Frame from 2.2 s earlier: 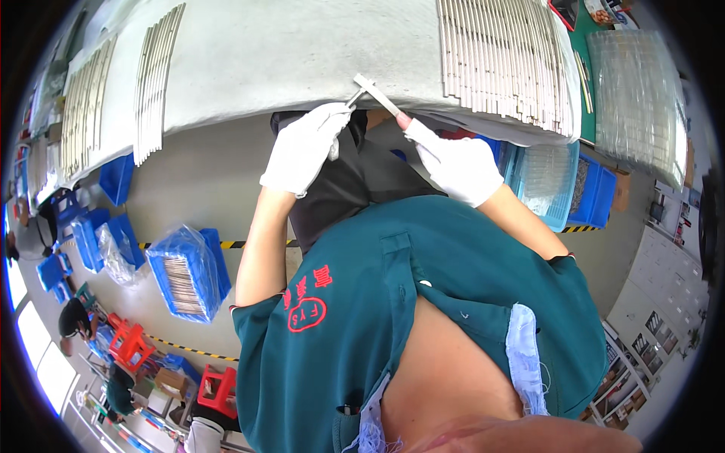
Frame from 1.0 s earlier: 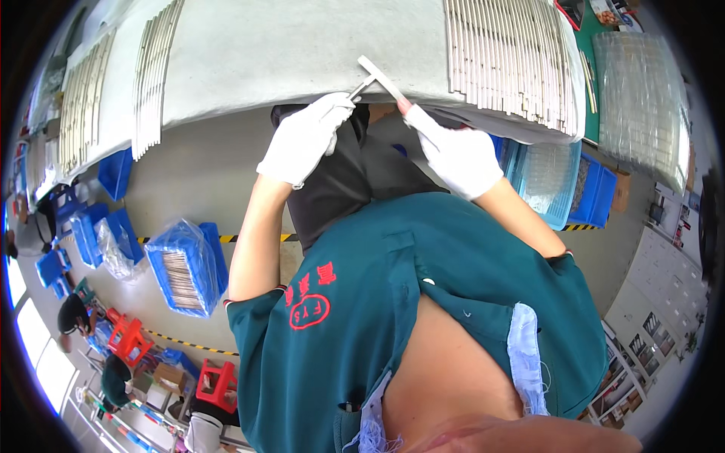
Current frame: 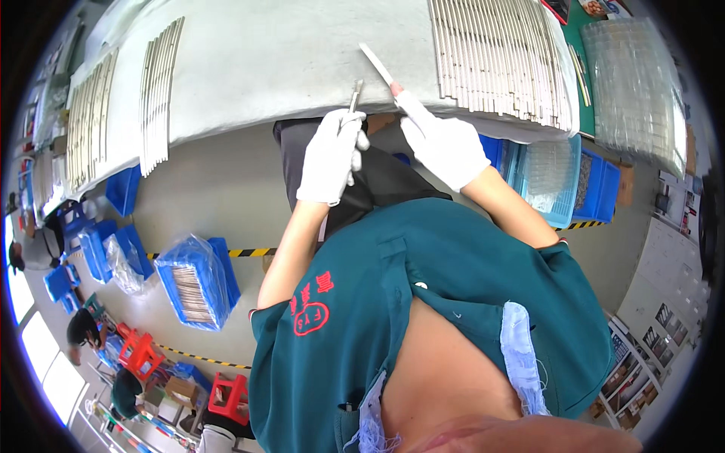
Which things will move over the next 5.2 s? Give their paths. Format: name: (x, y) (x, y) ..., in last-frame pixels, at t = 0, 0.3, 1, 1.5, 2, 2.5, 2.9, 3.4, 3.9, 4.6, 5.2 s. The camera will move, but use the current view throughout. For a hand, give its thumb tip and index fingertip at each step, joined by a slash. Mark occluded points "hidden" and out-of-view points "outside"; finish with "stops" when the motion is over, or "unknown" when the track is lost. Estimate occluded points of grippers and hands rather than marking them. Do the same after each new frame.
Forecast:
flat metal hand file: (381, 69) (373, 71) (360, 71) (365, 82) (359, 58) (418, 22) (502, 24) (477, 23) outside (382, 68) (372, 92)
thin metal rod: (353, 103) (356, 97) (357, 98) (358, 102) (355, 95) (403, 122) (571, 52) (499, 49) (495, 8) hidden hidden
thin metal rod: (170, 83) (170, 83) (170, 83) (170, 83) (170, 83) (170, 83) (170, 83) (184, 62) (292, 57) (328, 126) (349, 100)
left hand: (355, 122)/(362, 119) (361, 115)/(370, 114) (362, 116)/(366, 109) (362, 120)/(369, 116) (365, 126)/(369, 114) (372, 131)/(371, 97) (194, 93)/(167, 90) (195, 73)/(185, 75) (283, 81)/(281, 69) (316, 140)/(329, 143) (338, 117)/(341, 120)
right hand: (415, 132)/(399, 111) (403, 139)/(382, 101) (400, 136)/(374, 92) (398, 142)/(379, 102) (385, 128)/(377, 94) (437, 93)/(403, 91) (524, 71)/(525, 57) (492, 84)/(485, 64) (486, 30)/(483, 16) (419, 134)/(403, 90) (417, 144)/(391, 113)

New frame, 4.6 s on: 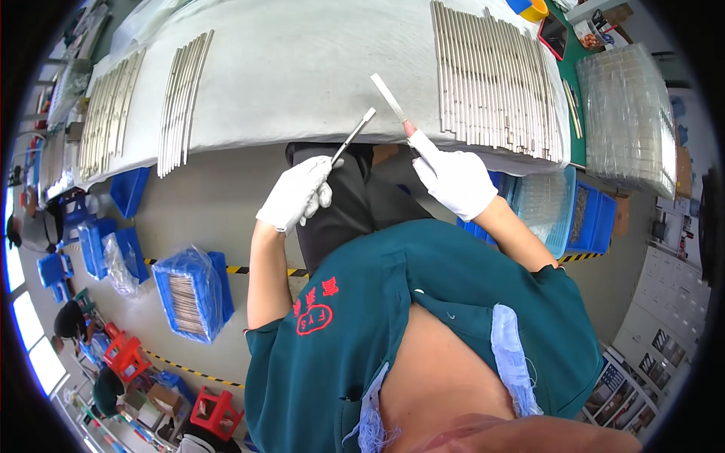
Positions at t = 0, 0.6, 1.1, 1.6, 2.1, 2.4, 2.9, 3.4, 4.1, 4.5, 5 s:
flat metal hand file: (392, 102) (381, 123) (382, 128) (376, 103) (387, 112) (367, 109) (377, 122) (379, 119) (383, 125) (402, 96) (394, 99)
thin metal rod: (341, 151) (361, 129) (361, 132) (363, 132) (363, 129) (364, 128) (364, 130) (363, 133) (367, 134) (366, 131) (373, 126)
left hand: (328, 164)/(338, 168) (349, 144)/(351, 148) (355, 150)/(354, 142) (354, 149)/(352, 143) (354, 149)/(357, 148) (354, 145)/(359, 147) (354, 143)/(363, 148) (355, 146)/(365, 151) (365, 148)/(371, 152) (364, 143)/(375, 149) (373, 140)/(385, 140)
right hand: (420, 165)/(409, 123) (419, 174)/(396, 144) (418, 175)/(394, 145) (412, 167)/(394, 140) (417, 172)/(409, 157) (403, 163)/(382, 130) (408, 171)/(387, 143) (412, 171)/(392, 139) (415, 167)/(394, 141) (415, 153)/(405, 126) (408, 162)/(403, 121)

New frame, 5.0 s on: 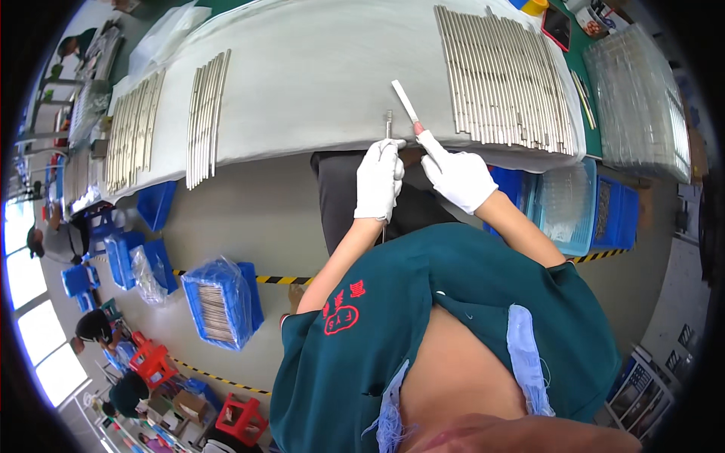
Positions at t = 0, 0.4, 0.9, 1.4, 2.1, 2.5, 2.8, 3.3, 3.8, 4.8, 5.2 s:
flat metal hand file: (407, 105) (385, 107) (384, 112) (383, 104) (396, 100) (400, 94) (409, 86) (500, 57) (472, 72) (433, 51) (406, 67)
thin metal rod: (387, 133) (385, 136) (384, 135) (385, 134) (387, 135) (394, 133) (434, 152) (580, 61) (505, 76) hidden hidden
thin metal rod: (219, 110) (219, 110) (219, 110) (219, 110) (219, 110) (219, 110) (219, 110) (219, 110) (219, 110) (219, 110) (219, 91)
left hand: (390, 146)/(402, 145) (388, 148)/(397, 150) (387, 148)/(398, 149) (388, 149)/(398, 148) (390, 149)/(402, 149) (396, 147)/(409, 147) (429, 171)/(432, 167) (339, 119)/(314, 103) (252, 109)/(228, 110) (253, 91)/(228, 94) (263, 88)/(248, 89)
right hand: (426, 165)/(417, 126) (412, 166)/(399, 127) (414, 173)/(396, 133) (410, 166)/(396, 122) (415, 165)/(408, 138) (416, 154)/(403, 123) (430, 132)/(411, 130) (558, 80)/(534, 75) (487, 115)/(491, 99) (457, 99)/(442, 87) (440, 123)/(419, 98)

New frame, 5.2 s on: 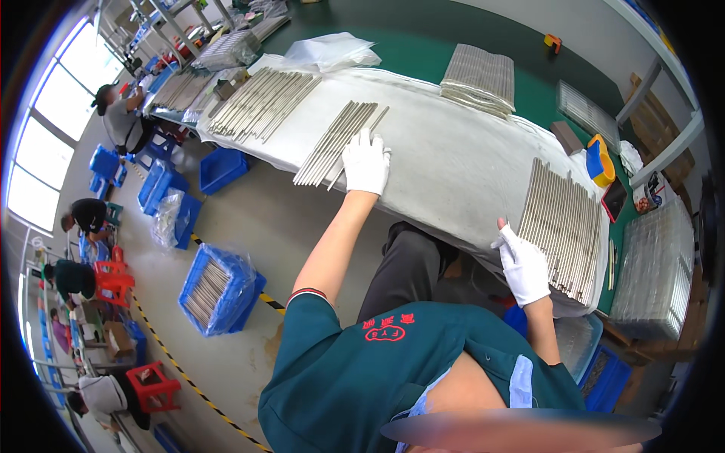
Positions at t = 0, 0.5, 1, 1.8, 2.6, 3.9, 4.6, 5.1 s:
flat metal hand file: (501, 195) (477, 217) (473, 222) (476, 230) (461, 235) (464, 231) (490, 237) (475, 233)
thin metal rod: (369, 131) (376, 135) (399, 140) (454, 233) (454, 233) (456, 233) stops
left hand: (391, 151)/(379, 144) (384, 142)/(381, 135) (390, 148)/(386, 149) (437, 243)/(438, 254) (435, 243)/(437, 244) (437, 244)/(437, 244) (446, 244)/(448, 250) (445, 237)/(444, 246)
right hand: (503, 246)/(499, 220) (479, 263)/(481, 237) (474, 268)/(475, 244) (480, 280)/(482, 252) (477, 284)/(468, 257) (479, 280)/(470, 253) (485, 285)/(496, 254) (480, 282)/(482, 254)

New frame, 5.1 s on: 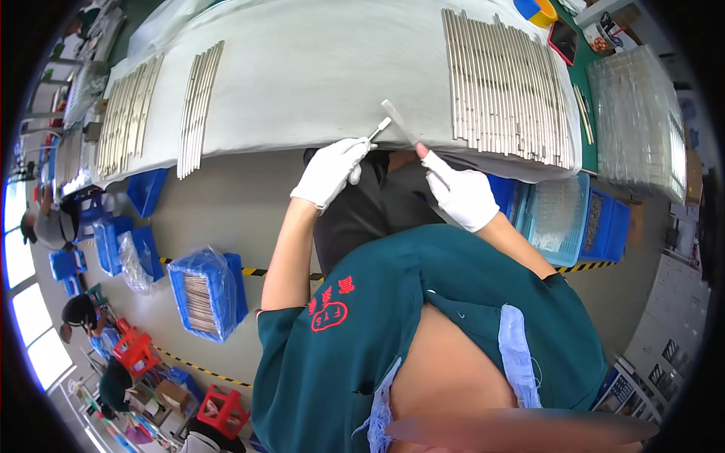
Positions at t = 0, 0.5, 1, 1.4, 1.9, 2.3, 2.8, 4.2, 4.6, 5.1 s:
flat metal hand file: (402, 123) (392, 137) (389, 116) (398, 109) (390, 118) (387, 116) (392, 107) (511, 77) (484, 80) (483, 65)
thin metal rod: (374, 135) (375, 138) (376, 137) (376, 138) (384, 135) (384, 136) (384, 136) (576, 85) (520, 103) hidden
thin metal rod: (207, 103) (207, 103) (207, 103) (207, 103) (207, 103) (207, 103) (207, 103) (207, 103) (228, 93) (293, 74)
left hand: (365, 144)/(371, 153) (367, 151)/(374, 159) (367, 149)/(375, 155) (367, 145)/(376, 156) (382, 147)/(393, 154) (381, 147)/(392, 156) (382, 148)/(390, 159) (242, 109)/(205, 103) (260, 98)/(240, 102) (288, 83)/(288, 84)
right hand: (431, 177)/(420, 146) (431, 185)/(410, 156) (417, 170)/(398, 146) (429, 173)/(422, 159) (415, 180)/(404, 139) (414, 180)/(400, 139) (409, 167)/(403, 125) (528, 116)/(527, 107) (486, 153)/(494, 109) (492, 131)/(493, 102)

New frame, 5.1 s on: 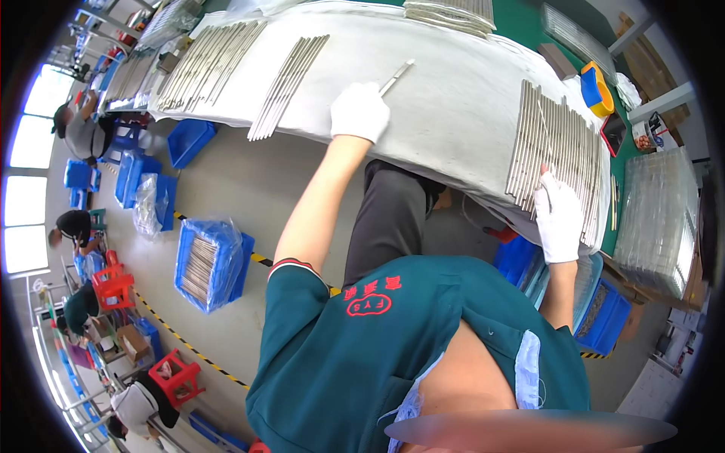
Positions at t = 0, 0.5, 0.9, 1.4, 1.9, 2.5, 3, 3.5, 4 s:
flat metal hand file: (543, 136) (511, 124) (464, 163) (468, 163) (445, 155) (452, 160) (457, 160) (447, 160) (451, 173)
thin metal rod: (384, 89) (417, 135) (437, 171) (435, 174) (439, 170) stops
left hand: (376, 96)/(374, 96) (408, 149)/(416, 150) (420, 180)/(426, 192) (422, 176)/(427, 191) (422, 179)/(422, 174) (423, 181)/(422, 178) (424, 182)/(424, 180) (426, 183)/(431, 183) (427, 182)/(431, 184)
right hand: (535, 193)/(542, 169) (508, 177)/(508, 151) (481, 221)/(479, 181) (475, 219)/(475, 185) (467, 213)/(457, 182) (473, 220)/(462, 194) (472, 215)/(467, 183) (465, 213)/(457, 183) (474, 224)/(462, 195)

